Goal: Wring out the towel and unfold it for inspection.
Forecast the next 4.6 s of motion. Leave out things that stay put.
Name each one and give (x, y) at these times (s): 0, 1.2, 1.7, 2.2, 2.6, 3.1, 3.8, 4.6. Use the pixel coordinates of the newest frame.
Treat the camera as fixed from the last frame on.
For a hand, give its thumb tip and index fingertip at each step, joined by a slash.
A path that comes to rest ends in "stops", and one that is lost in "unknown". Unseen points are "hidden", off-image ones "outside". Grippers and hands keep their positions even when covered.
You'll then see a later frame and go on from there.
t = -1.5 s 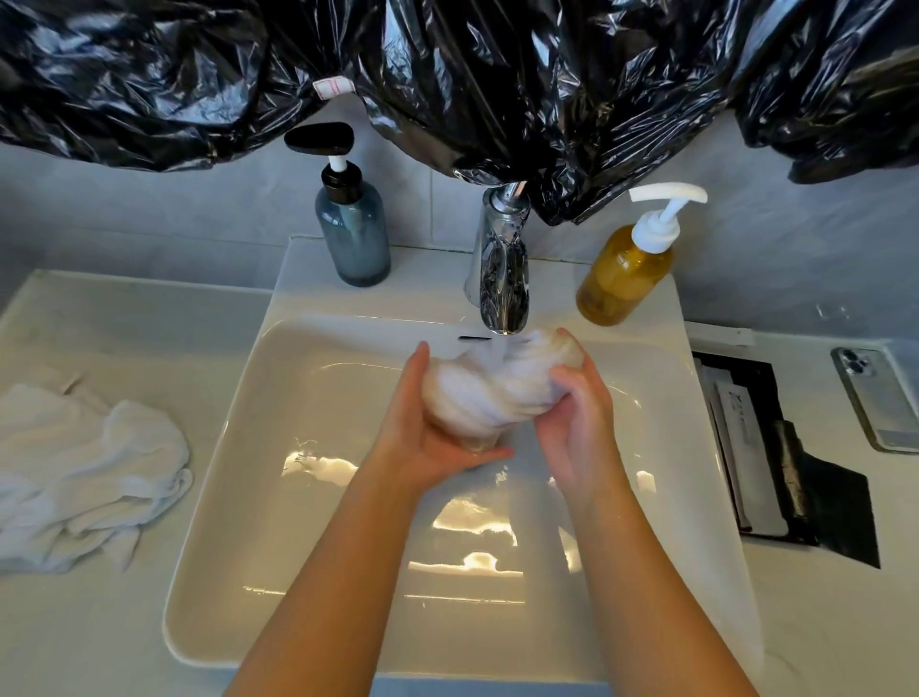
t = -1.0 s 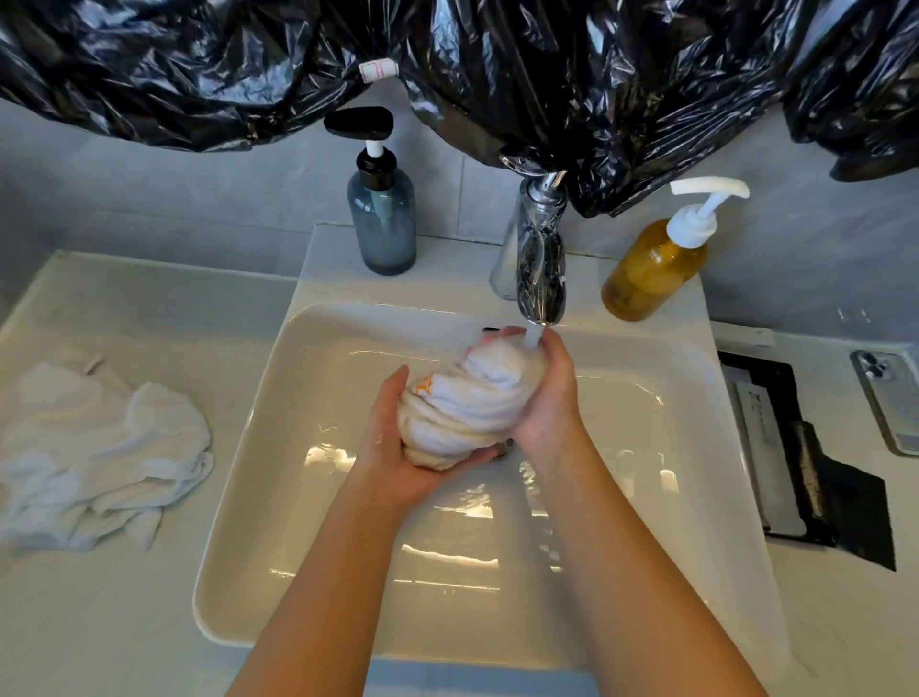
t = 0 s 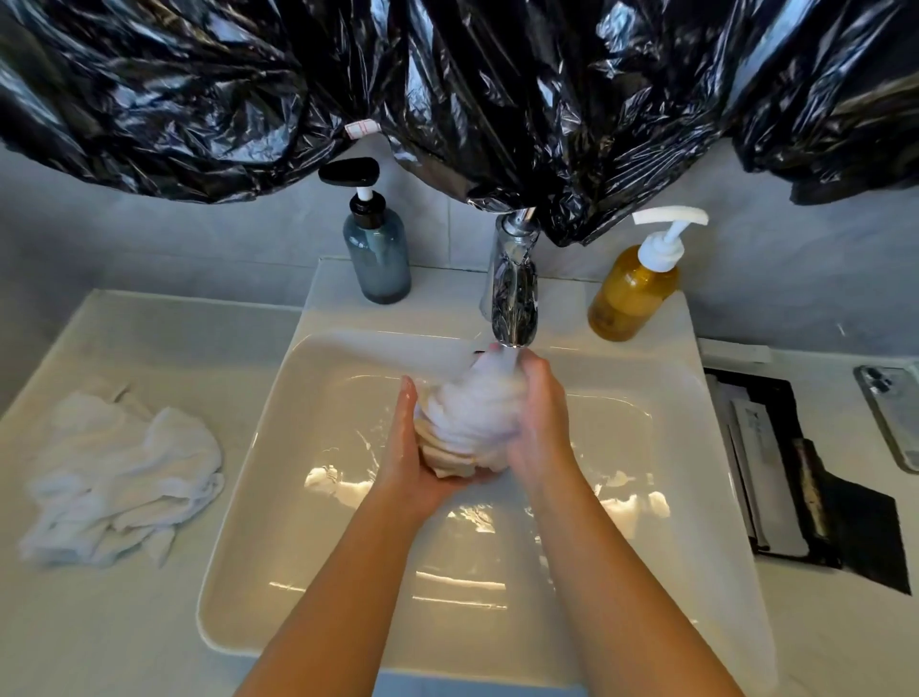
white towel with orange logo: (471, 417) (471, 434) (507, 448) (508, 431) (508, 447) (505, 466) (495, 477) (496, 463)
left hand: (412, 375)/(476, 392) (385, 396)/(401, 400) (446, 414)/(489, 424) (456, 394)/(467, 404) (469, 415)/(458, 396) (470, 439)/(488, 465) (475, 394)/(483, 370) (450, 398)/(450, 397)
right hand: (501, 352)/(478, 358) (569, 383)/(525, 382) (540, 408)/(530, 401) (559, 381)/(546, 387) (538, 400)/(530, 400) (529, 414)/(532, 417) (513, 459)/(462, 473) (525, 436)/(497, 447)

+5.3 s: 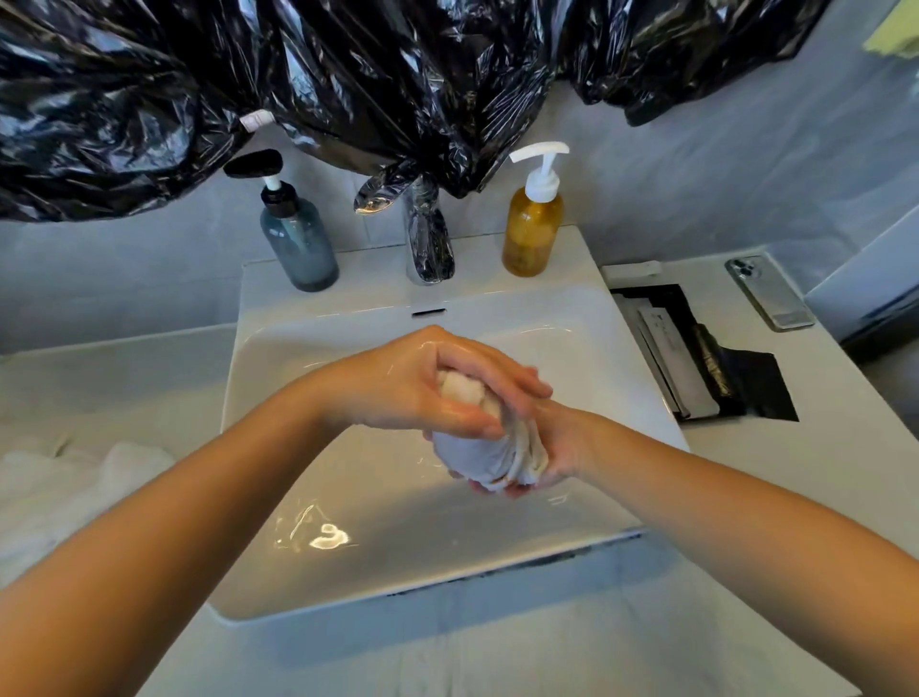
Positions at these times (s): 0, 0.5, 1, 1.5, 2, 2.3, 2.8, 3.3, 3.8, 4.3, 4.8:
white towel with orange logo: (488, 438) (461, 429) (463, 418) (460, 395) (462, 367) (400, 308) outside outside hidden outside hidden
left hand: (500, 425)/(525, 408) (424, 349)/(450, 388) (409, 351)/(437, 378) (373, 355)/(413, 369) (423, 316)/(397, 298) (355, 199)/(348, 189) outside unknown
right hand: (466, 409)/(450, 445) (457, 396)/(439, 407) (460, 368)/(431, 406) (489, 359)/(468, 371) (472, 331)/(452, 362) (413, 325)/(406, 284) unknown

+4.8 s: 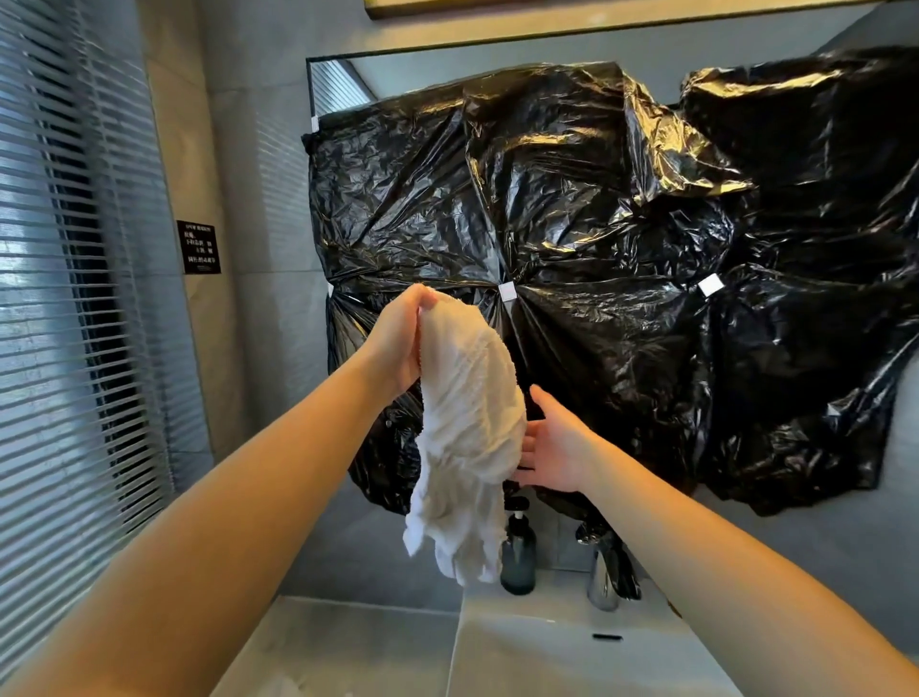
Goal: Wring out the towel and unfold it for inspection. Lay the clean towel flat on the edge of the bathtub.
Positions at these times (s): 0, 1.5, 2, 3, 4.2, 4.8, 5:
white towel with orange logo: (465, 438) (471, 600) (497, 602) (320, 534) (332, 629) stops
left hand: (440, 305)/(462, 309) (304, 530)/(317, 528) (297, 483)/(285, 463) (180, 458)/(184, 448) (227, 658)/(218, 672) (333, 640)/(318, 615) (318, 638)/(311, 608)
right hand: (526, 389)/(495, 435) (605, 506)/(599, 496) (633, 464)/(621, 425) (452, 462)/(452, 448) (408, 669)/(404, 681) (343, 664)/(367, 629) (332, 653)/(359, 624)

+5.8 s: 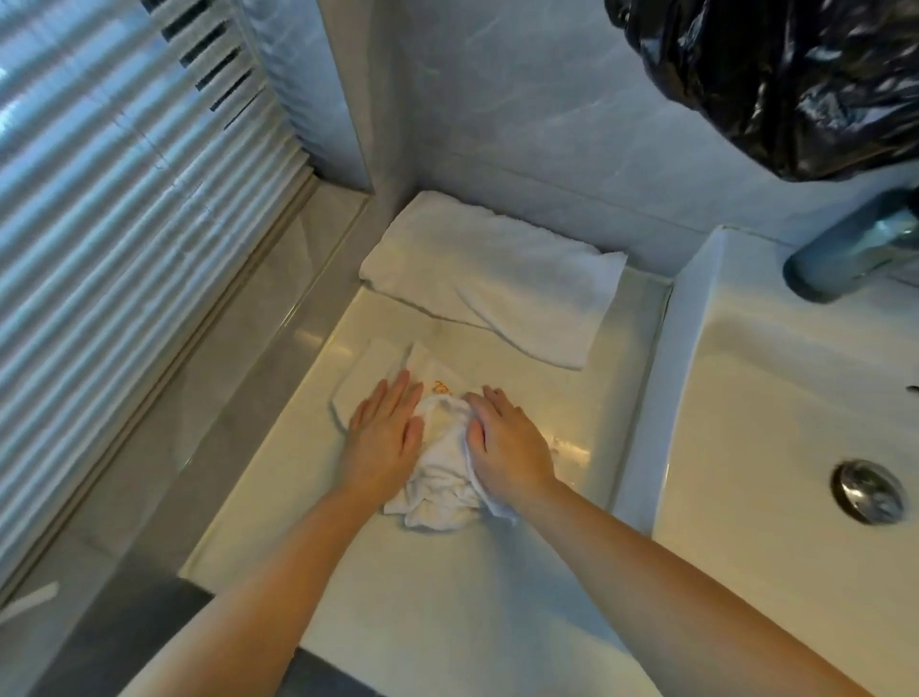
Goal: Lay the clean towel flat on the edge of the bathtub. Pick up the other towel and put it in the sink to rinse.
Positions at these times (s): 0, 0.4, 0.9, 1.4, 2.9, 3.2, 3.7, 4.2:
white towel with orange lettering: (431, 438) (433, 536) (594, 606) (902, 533) (914, 543) (910, 522) outside (873, 530)
left hand: (416, 417)/(416, 390) (441, 569)/(420, 499) (551, 527)/(563, 524) (846, 531)/(857, 492) outside (889, 411)/(867, 386) outside/(898, 434) (893, 486)/(860, 449)
right hand: (473, 413)/(467, 395) (460, 610)/(458, 519) (642, 605)/(645, 567) outside outside outside outside (918, 519)/(887, 474)

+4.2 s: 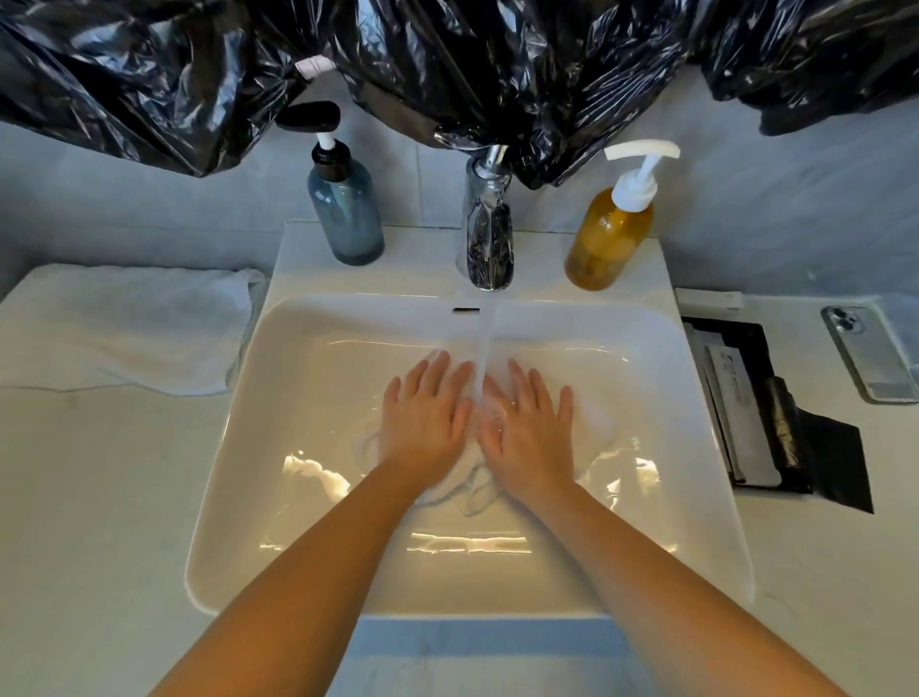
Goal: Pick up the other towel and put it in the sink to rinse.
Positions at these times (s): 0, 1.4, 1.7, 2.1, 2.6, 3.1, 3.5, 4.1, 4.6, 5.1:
white towel with orange lettering: (477, 438) (426, 410) (468, 421) (454, 425) (476, 398) (475, 377) (464, 386) (468, 394) (466, 341) (478, 413)
left hand: (462, 397)/(459, 374) (440, 398)/(431, 376) (464, 352)/(453, 377) (424, 413)/(438, 374) (457, 364)/(458, 331) (433, 317)/(445, 316) (448, 334)/(454, 347) (454, 386)/(436, 321) (473, 322)/(465, 314) (455, 386)/(438, 373)
right hand: (487, 416)/(484, 386) (467, 401)/(484, 373) (527, 359)/(523, 371) (493, 409)/(482, 377) (497, 381)/(507, 345) (519, 337)/(513, 338) (471, 328)/(462, 346) (483, 404)/(497, 344) (491, 334)/(471, 345) (499, 383)/(505, 355)

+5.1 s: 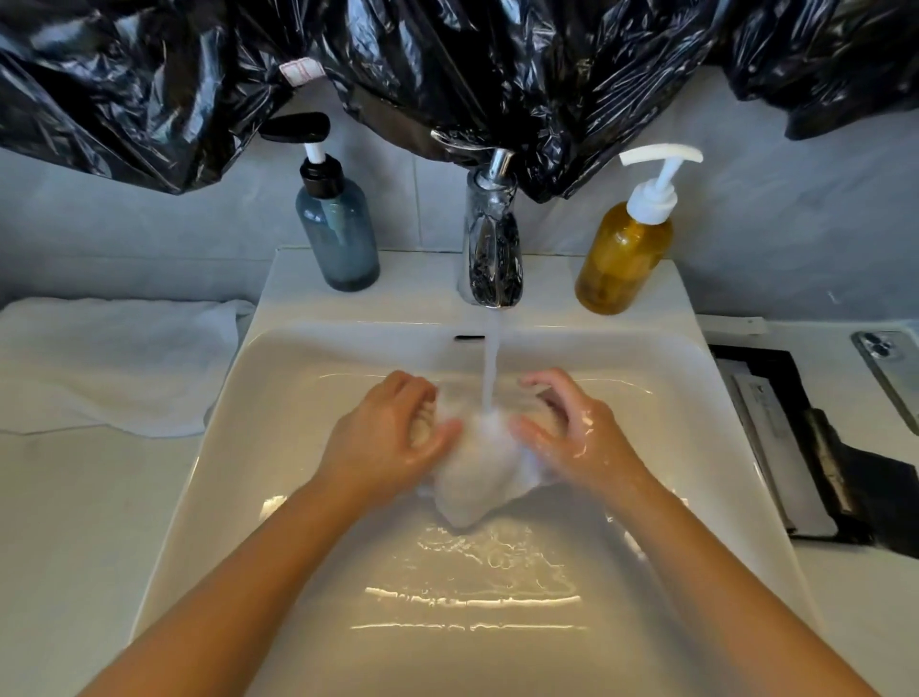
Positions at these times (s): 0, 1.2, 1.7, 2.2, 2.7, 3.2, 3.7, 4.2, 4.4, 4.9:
white towel with orange lettering: (484, 453) (473, 454) (469, 448) (463, 489) (479, 389) (482, 485) (490, 448) (488, 433) (488, 427) (478, 426)
left hand: (456, 422)/(438, 408) (452, 417)/(439, 414) (440, 395)/(439, 408) (412, 444)/(402, 423) (403, 162)/(409, 179) (393, 457)/(406, 395) (446, 437)/(452, 391) (457, 368)/(461, 374) (448, 366)/(459, 383) (438, 351)/(447, 360)
right hand: (507, 418)/(513, 386) (491, 414)/(497, 413) (519, 404)/(500, 418) (541, 473)/(533, 486) (591, 235)/(602, 272) (547, 490)/(550, 434) (528, 437)/(540, 369) (519, 367)/(496, 385) (535, 358)/(520, 380) (497, 346)/(481, 371)

